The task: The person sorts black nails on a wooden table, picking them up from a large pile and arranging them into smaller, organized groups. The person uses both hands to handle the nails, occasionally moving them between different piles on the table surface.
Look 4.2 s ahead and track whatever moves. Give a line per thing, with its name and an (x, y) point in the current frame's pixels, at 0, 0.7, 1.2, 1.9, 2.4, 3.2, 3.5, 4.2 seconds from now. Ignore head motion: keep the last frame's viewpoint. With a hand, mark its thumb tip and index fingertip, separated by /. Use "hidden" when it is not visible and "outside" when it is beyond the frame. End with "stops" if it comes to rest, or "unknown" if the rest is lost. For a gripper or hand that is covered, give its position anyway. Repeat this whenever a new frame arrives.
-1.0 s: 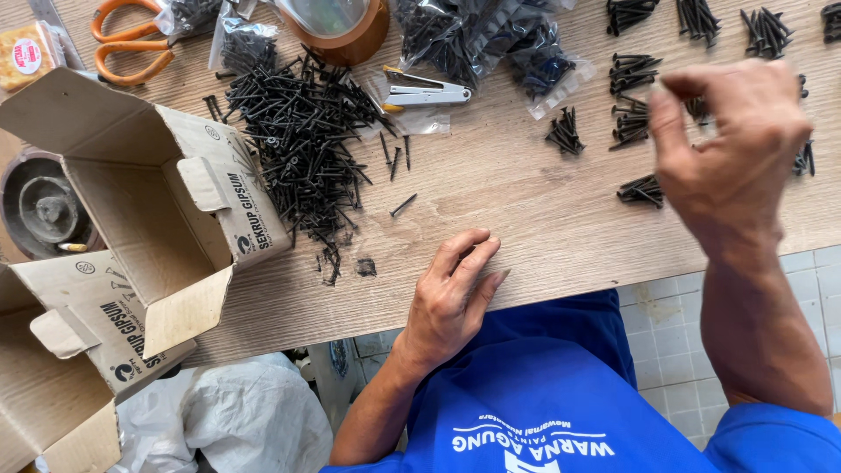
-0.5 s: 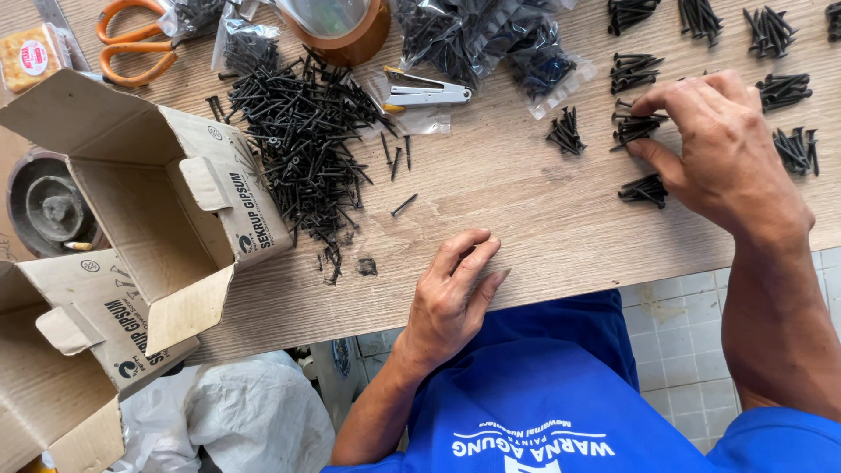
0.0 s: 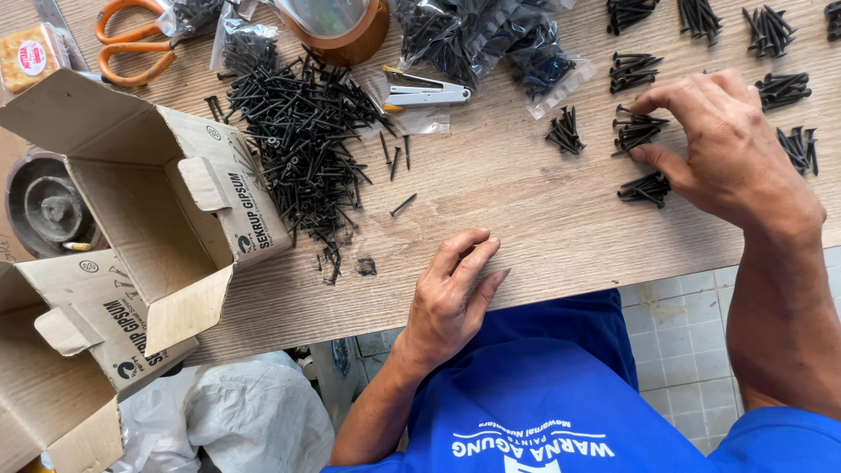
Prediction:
few loose black nails: (396, 155) (396, 155) (387, 158) (405, 228) (403, 235) (398, 239) (406, 238) (408, 242)
left hand: (499, 271)/(495, 243) (489, 271)/(485, 249) (400, 218)/(395, 200) (400, 242)/(400, 236) (403, 246)/(403, 233) (398, 246)/(380, 212) (406, 249)/(408, 229) (407, 251)/(413, 241)
right hand: (640, 150)/(640, 108) (548, 199)/(549, 184) (408, 149)/(374, 148) (415, 218)/(416, 222) (379, 186)/(381, 175) (423, 212)/(421, 207) (406, 188)/(403, 177) (391, 172)/(394, 157)

